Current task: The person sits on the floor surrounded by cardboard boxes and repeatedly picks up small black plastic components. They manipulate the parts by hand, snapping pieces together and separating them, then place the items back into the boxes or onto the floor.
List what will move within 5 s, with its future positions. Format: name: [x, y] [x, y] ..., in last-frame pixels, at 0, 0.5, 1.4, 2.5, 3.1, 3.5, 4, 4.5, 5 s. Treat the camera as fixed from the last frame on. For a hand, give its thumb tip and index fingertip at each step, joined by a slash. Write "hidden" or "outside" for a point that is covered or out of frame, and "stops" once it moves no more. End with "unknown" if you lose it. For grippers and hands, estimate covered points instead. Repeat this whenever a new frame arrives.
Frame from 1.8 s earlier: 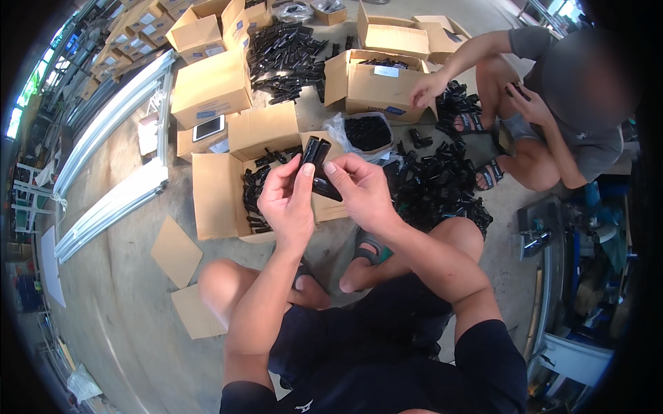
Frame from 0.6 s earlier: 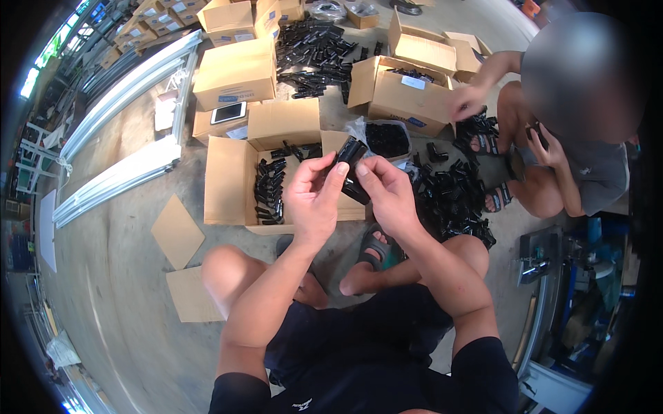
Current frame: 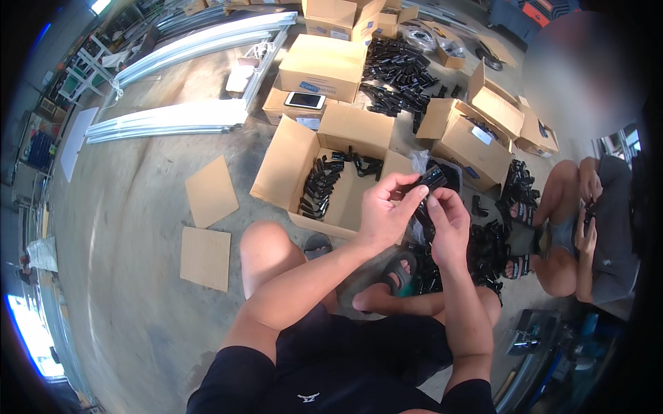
black elbow pipe joint: [428, 193] [433, 188] [433, 189] [427, 193] [428, 195] [427, 193] [417, 200] [435, 208] [434, 213]
left hand: [423, 193]/[420, 181] [425, 190]/[423, 179] [427, 190]/[424, 178] [422, 193]/[420, 180] [420, 192]/[419, 180] [420, 192]/[418, 180] [408, 181]/[408, 189] [422, 219]/[430, 192] [420, 224]/[429, 200]
right hand: [433, 197]/[431, 198] [437, 195]/[435, 196] [442, 193]/[436, 194] [429, 200]/[427, 199] [430, 202]/[427, 201] [430, 202]/[428, 197] [419, 228]/[414, 202] [429, 222]/[440, 197] [427, 226]/[442, 205]

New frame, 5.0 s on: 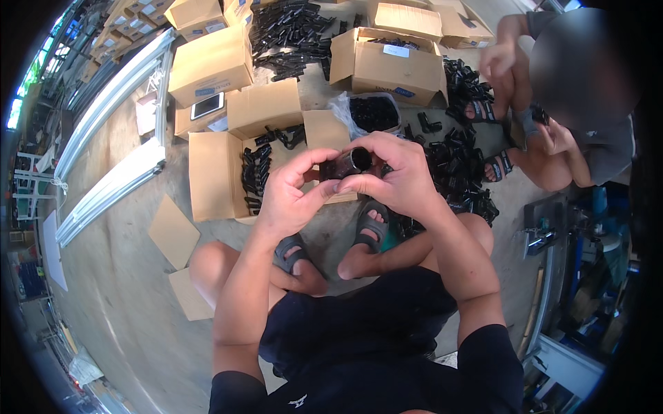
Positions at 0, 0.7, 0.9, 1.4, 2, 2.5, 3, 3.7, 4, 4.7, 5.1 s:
black elbow pipe joint: [347, 165] [344, 166] [313, 154] [294, 156] [287, 136] [286, 153] [282, 171] [303, 168] [320, 174] [352, 171] [313, 155]
left hand: [338, 184]/[337, 153] [341, 181]/[337, 157] [319, 169]/[307, 146] [297, 167]/[285, 147] [286, 150]/[274, 131] [292, 170]/[275, 151] [288, 184]/[272, 175] [307, 180]/[293, 160] [324, 186]/[318, 166] [344, 168]/[340, 150] [298, 149]/[300, 137]
right hand: [341, 185]/[353, 152] [366, 150]/[361, 134] [409, 107]/[400, 110] [378, 127]/[382, 127] [361, 111]/[364, 109] [304, 164]/[295, 153] [293, 178]/[283, 168] [327, 174]/[318, 133] [334, 177]/[326, 153] [361, 163]/[352, 141] [392, 145]/[394, 147]

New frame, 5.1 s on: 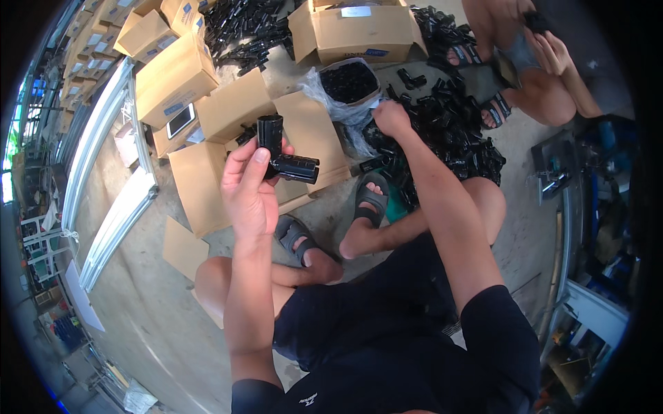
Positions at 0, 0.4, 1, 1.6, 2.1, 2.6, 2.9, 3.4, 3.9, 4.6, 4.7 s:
black elbow pipe joint: [280, 153] [270, 144] [272, 146] [279, 135] [311, 129] [318, 129] [315, 131] stops
left hand: [261, 153]/[262, 138] [254, 147]/[253, 136] [260, 148]/[257, 141] [265, 137]/[263, 127] [292, 132]/[287, 125] [305, 131]/[300, 120] [305, 133]/[298, 121] [306, 138]/[298, 127] [307, 138]/[301, 127] [309, 137]/[302, 125] [301, 137]/[295, 125]
right hand: [377, 112]/[380, 113] [376, 142]/[377, 138] [374, 137]/[375, 136] [368, 83]/[363, 79] [332, 120]/[327, 110] [327, 123]/[325, 122] [325, 126]/[322, 126] [322, 133]/[319, 131] [325, 134]/[322, 136] [326, 130]/[323, 136] [326, 116]/[324, 125]

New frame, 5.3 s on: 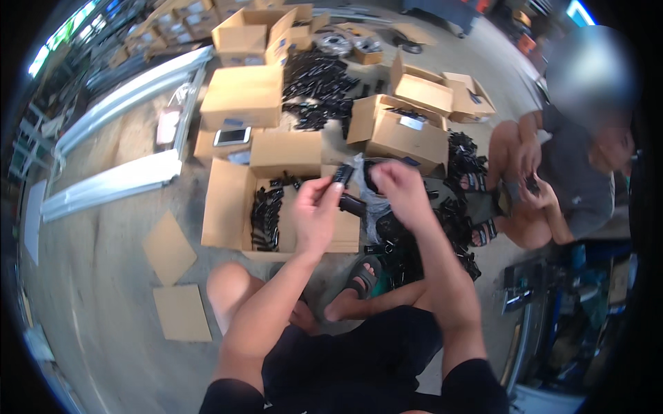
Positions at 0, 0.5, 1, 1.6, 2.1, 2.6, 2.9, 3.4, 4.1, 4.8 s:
black elbow pipe joint: [345, 188] [380, 201] [378, 208] [373, 208] [376, 207] [377, 209] [380, 209] [381, 207] [381, 205] [369, 200]
left hand: [338, 189]/[336, 182] [379, 207]/[374, 196] [375, 208]/[371, 199] [369, 207]/[366, 199] [371, 206]/[368, 198] [372, 207]/[369, 198] [375, 207]/[373, 198] [378, 209]/[374, 200] [377, 205]/[374, 197] [360, 194]/[359, 190]
right hand: [375, 173]/[375, 177] [386, 209]/[384, 207] [387, 206]/[381, 210] [378, 210]/[376, 209] [380, 210]/[379, 210] [384, 208]/[379, 210] [384, 211]/[382, 210] [385, 212]/[384, 209] [387, 209]/[384, 209] [369, 226]/[381, 201]

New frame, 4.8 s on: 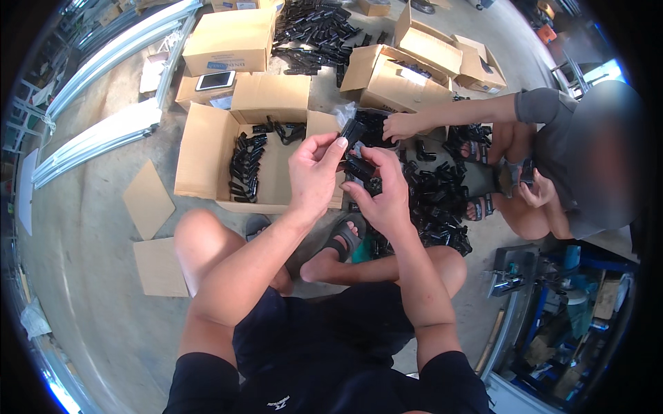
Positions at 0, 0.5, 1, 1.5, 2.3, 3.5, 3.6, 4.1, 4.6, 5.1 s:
black elbow pipe joint: [353, 149] [358, 153] [353, 156] hidden hidden hidden hidden [248, 140] [251, 136] [273, 188]
left hand: [343, 141]/[343, 137] [351, 148]/[350, 139] [353, 153]/[351, 142] [347, 149]/[348, 146] [149, 181]/[164, 165] [294, 271]/[293, 245] [286, 277]/[288, 248] [297, 267]/[291, 253] [289, 232]/[282, 220] [277, 196]/[271, 192]
right hand: [351, 180]/[368, 152] [371, 169]/[373, 159] [368, 167]/[367, 159] [401, 199]/[406, 199] [369, 235]/[374, 220] [357, 225]/[361, 215] [357, 219]/[362, 210] [281, 155]/[286, 152] [251, 142]/[254, 140] [295, 168]/[288, 177]

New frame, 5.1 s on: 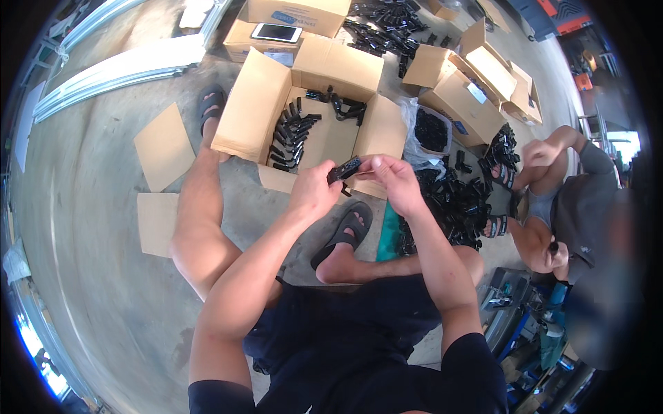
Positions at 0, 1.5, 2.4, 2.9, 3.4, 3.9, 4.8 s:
black elbow pipe joint: [345, 172] [370, 173] [405, 191] [398, 181] [396, 177] [398, 178] [407, 186]
left hand: [340, 179]/[331, 173] [371, 175]/[369, 167] [393, 200]/[393, 184] [390, 188]/[387, 173] [390, 190]/[385, 167] [390, 194]/[387, 174] [393, 202]/[391, 176]
right hand: [373, 157]/[360, 163] [402, 183]/[405, 169] [400, 195]/[398, 170] [422, 176]/[421, 177] [414, 183]/[411, 184] [408, 170]/[400, 152] [437, 121]/[437, 120]

